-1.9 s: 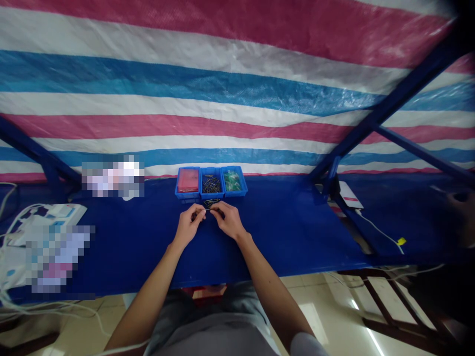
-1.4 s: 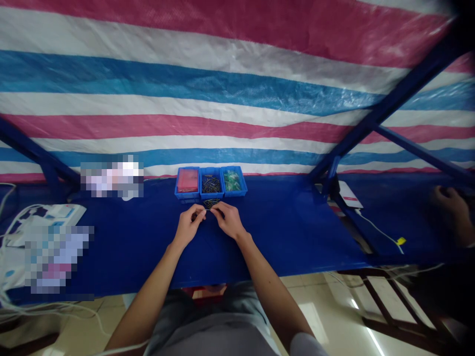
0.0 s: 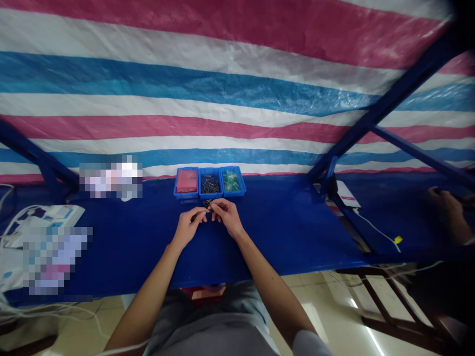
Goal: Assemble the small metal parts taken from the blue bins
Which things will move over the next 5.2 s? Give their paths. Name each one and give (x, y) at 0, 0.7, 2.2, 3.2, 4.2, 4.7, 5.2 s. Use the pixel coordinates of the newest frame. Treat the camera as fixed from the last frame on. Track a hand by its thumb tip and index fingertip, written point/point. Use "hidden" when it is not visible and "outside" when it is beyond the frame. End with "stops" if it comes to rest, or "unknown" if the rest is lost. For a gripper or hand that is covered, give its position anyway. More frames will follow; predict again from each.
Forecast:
left hand: (205, 212)/(209, 212) (207, 214)/(207, 216) (205, 212)/(205, 219) (205, 212)/(205, 220) (202, 210)/(201, 221) stops
right hand: (212, 205)/(211, 205) (211, 206)/(211, 205) (206, 214)/(204, 212) (206, 212)/(206, 217) (204, 213)/(203, 217) (206, 213)/(201, 215) (205, 214)/(205, 220)

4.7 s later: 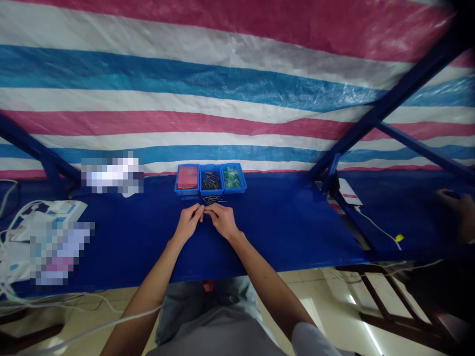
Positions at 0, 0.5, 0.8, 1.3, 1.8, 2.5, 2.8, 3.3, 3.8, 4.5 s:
small thin metal part: (204, 209) (205, 208) (204, 207) (205, 208) (207, 209) (227, 181) (221, 170) hidden hidden hidden
left hand: (204, 207)/(201, 219) (205, 208)/(203, 219) (204, 207)/(203, 219) (203, 206)/(202, 219) (202, 205)/(201, 220) (198, 202)/(199, 206) (201, 204)/(200, 204) (200, 204)/(202, 210) (203, 206)/(204, 204) (207, 209)/(208, 209)
right hand: (207, 210)/(202, 211) (206, 210)/(206, 216) (206, 206)/(205, 218) (207, 208)/(204, 213) (212, 208)/(204, 210) (230, 184)/(228, 181) (223, 171)/(220, 170) (223, 203)/(222, 206) (216, 209)/(214, 209) (220, 200)/(214, 202)

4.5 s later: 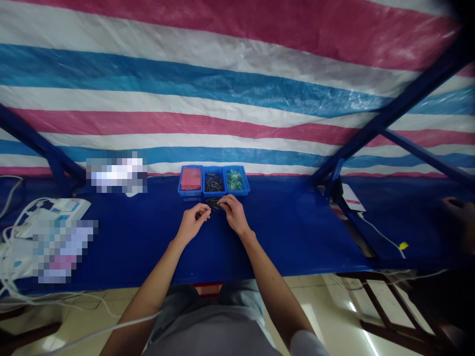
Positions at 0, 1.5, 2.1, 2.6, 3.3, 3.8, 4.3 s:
small thin metal part: (217, 204) (209, 210) stops
left hand: (210, 212)/(211, 211) (209, 210)/(209, 214) (207, 208)/(205, 222) (208, 208)/(206, 219) stops
right hand: (223, 202)/(217, 204) (212, 210)/(209, 211) (209, 212)/(206, 213) (212, 210)/(208, 212) (212, 211)/(209, 214) (211, 210)/(214, 219) (211, 211)/(207, 212)

